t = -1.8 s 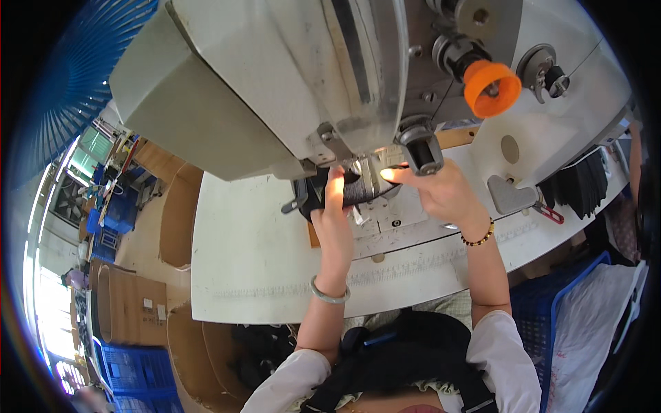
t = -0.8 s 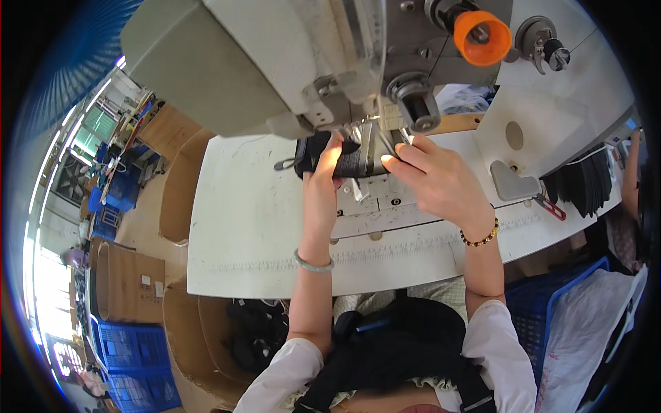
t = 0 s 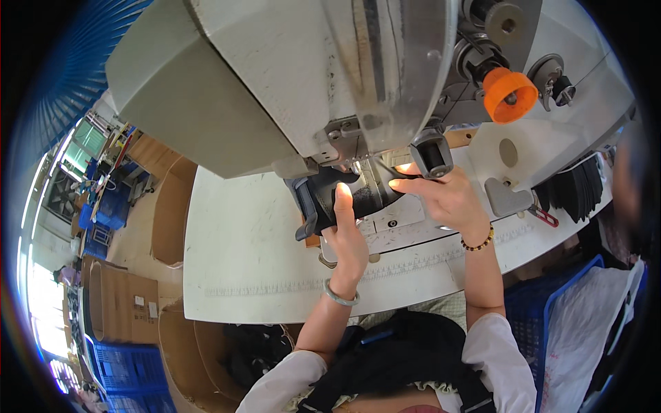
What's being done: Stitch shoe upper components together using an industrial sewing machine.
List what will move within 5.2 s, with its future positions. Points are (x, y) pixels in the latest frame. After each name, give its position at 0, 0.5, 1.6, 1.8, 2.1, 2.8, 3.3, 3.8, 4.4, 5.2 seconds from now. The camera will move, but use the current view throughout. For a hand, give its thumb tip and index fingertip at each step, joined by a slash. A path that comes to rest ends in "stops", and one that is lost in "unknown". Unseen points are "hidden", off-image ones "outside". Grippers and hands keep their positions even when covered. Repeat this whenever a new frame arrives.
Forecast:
black shoe upper with pull loop: (339, 199) (338, 198) (341, 198) (338, 196) (338, 194) (337, 195) (329, 191) (324, 186) (317, 187) (317, 186)
left hand: (337, 191)/(346, 184) (342, 200)/(334, 183) (336, 190)/(345, 182) (338, 187)/(348, 185) (336, 185)/(347, 187) (341, 193)/(343, 182) (341, 192)/(342, 171) (331, 169)/(343, 174) (329, 164)/(347, 175) (328, 163)/(343, 174)
right hand: (420, 190)/(402, 185) (420, 191)/(403, 186) (422, 186)/(403, 185) (421, 185)/(404, 184) (420, 187)/(403, 185) (417, 182)/(407, 182) (414, 170)/(408, 169) (412, 162)/(404, 155) (407, 160)/(406, 157) (401, 153)/(400, 141)

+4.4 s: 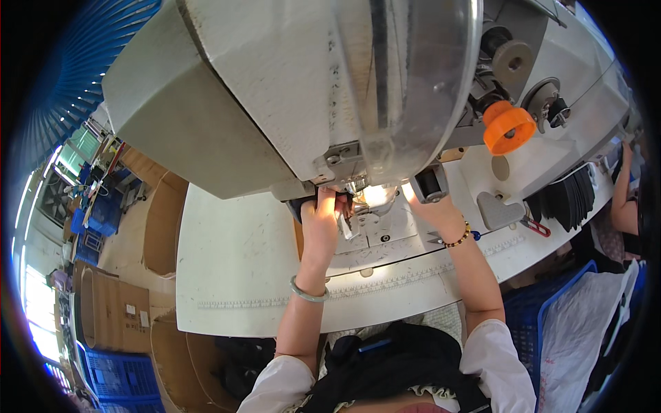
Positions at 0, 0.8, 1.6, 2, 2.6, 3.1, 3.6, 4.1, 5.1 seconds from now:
black shoe upper with pull loop: (312, 202) (312, 201) (306, 176) (323, 189) (335, 194) (336, 197) (323, 195) (329, 205) (331, 208)
left hand: (324, 180)/(342, 191) (323, 179)/(338, 189) (277, 163)/(297, 150) (313, 156)/(319, 162) (328, 166)/(335, 165) (328, 173)/(332, 186) (332, 192)/(341, 193) (337, 203)/(348, 207) (337, 206)/(347, 205)
right hand: (401, 176)/(400, 173) (395, 169)/(394, 157) (363, 146)/(365, 135) (389, 157)/(390, 139) (397, 178)/(387, 163) (400, 184)/(389, 168) (403, 191)/(386, 182) (403, 207)/(387, 193) (405, 215)/(391, 197)

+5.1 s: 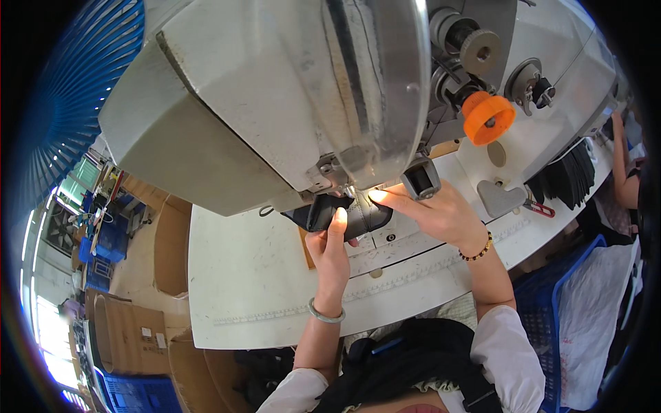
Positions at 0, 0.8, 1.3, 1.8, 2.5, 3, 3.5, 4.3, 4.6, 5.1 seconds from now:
black shoe upper with pull loop: (333, 214) (334, 216) (334, 218) (330, 214) (331, 213) (330, 212) (328, 211) (323, 208) (321, 208) (318, 211)
right hand: (406, 213)/(390, 197) (408, 206)/(389, 196) (408, 202)/(389, 195) (408, 203)/(394, 196) (405, 202)/(394, 194) (407, 203)/(398, 196) (404, 197)/(399, 191) (386, 217)/(393, 200) (385, 214)/(392, 198) (386, 207)/(391, 195)

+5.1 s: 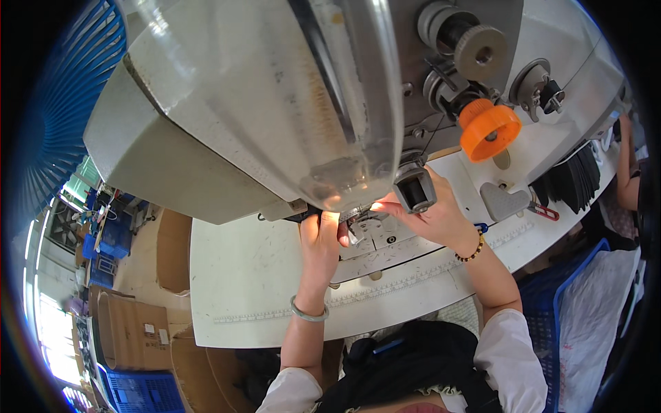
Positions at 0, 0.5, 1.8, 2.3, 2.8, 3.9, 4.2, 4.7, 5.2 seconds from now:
black shoe upper with pull loop: (315, 214) (315, 218) (335, 208) (335, 208) (337, 201) (319, 200) (304, 200) (273, 326) (350, 319)
blue-handled thread snips: (476, 228) (476, 228) (476, 228) (476, 228) (476, 228) (476, 228) (476, 228) (455, 232) (417, 251)
left hand: (331, 208)/(345, 221) (329, 204)/(343, 214) (328, 186)/(341, 196) (330, 186)/(342, 196) (330, 192)/(342, 208) (320, 200)/(324, 179) (274, 194)/(273, 170) (242, 272)/(242, 257) (350, 261)/(360, 249)
right hand: (384, 211)/(389, 198) (384, 210)/(388, 200) (386, 202)/(386, 196) (385, 202)/(384, 194) (389, 201)/(384, 191) (398, 184)/(389, 164) (454, 218)/(448, 198) (461, 232)/(458, 223) (424, 253)/(410, 229)

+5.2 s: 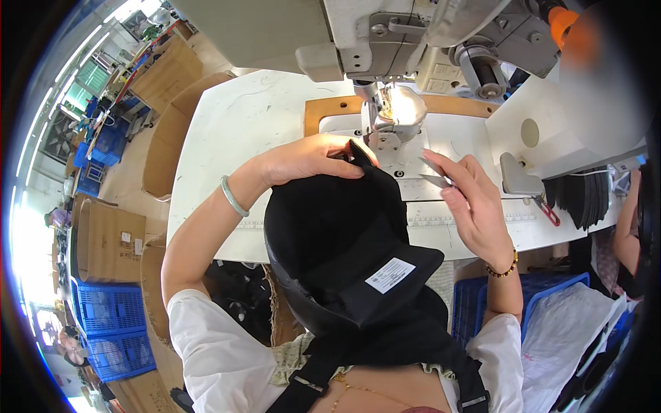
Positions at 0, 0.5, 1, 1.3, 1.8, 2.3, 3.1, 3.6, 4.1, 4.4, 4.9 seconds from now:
black shoe upper with pull loop: (341, 243) (342, 246) (347, 246) (349, 245) (349, 243) (348, 249) (350, 248) (352, 246) (354, 256) (354, 258) (350, 254)
blue-handled thread snips: (442, 178) (410, 169) (409, 168) (412, 167) (427, 154) (408, 170) (430, 161) (414, 176) (362, 167) (352, 196) (340, 194)
left hand: (358, 177)/(370, 169) (363, 165)/(341, 173) (366, 165)/(336, 176) (371, 166)/(334, 172) (369, 164)/(333, 169) (370, 166)/(338, 174) (371, 166)/(335, 173) (324, 204)/(324, 182) (320, 203)/(322, 188) (318, 205)/(325, 187) (317, 211)/(329, 191)
right hand: (442, 188)/(435, 157) (419, 181)/(417, 154) (417, 181)/(411, 155) (422, 176)/(419, 157) (423, 172)/(427, 153) (417, 182)/(419, 159) (417, 175)/(425, 157) (398, 188)/(410, 172) (366, 188)/(366, 170) (368, 214)/(362, 182) (362, 210)/(351, 182)

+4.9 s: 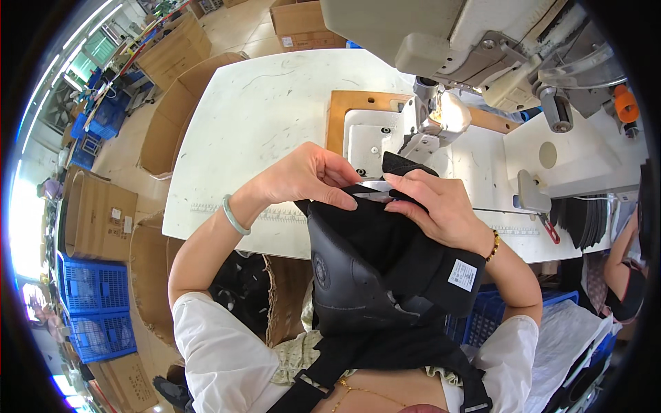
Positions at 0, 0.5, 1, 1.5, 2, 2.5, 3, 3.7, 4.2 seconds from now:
black shoe upper with pull loop: (377, 253) (377, 250) (380, 253) (172, 110) hidden hidden hidden hidden hidden
blue-handled thread snips: (386, 191) (384, 186) (390, 184) (477, 198) (488, 195) hidden hidden (491, 207) (491, 207)
black shoe upper with grey lining: hidden hidden hidden hidden hidden hidden hidden (240, 268) (108, 232)
left hand: (347, 205)/(360, 185) (348, 206)/(361, 186) (349, 211)/(360, 185) (144, 157)/(160, 150) (167, 274)/(171, 270) (241, 277)/(237, 277) (247, 234)/(244, 234) (221, 271)/(219, 276) (117, 291)/(114, 293)
right hand: (394, 209)/(390, 179) (393, 207)/(389, 181) (397, 199)/(394, 175) (472, 209)/(477, 184) (479, 200)/(484, 182) (456, 144)/(465, 127) (440, 156)/(453, 133) (429, 160)/(444, 137) (441, 162)/(453, 134)

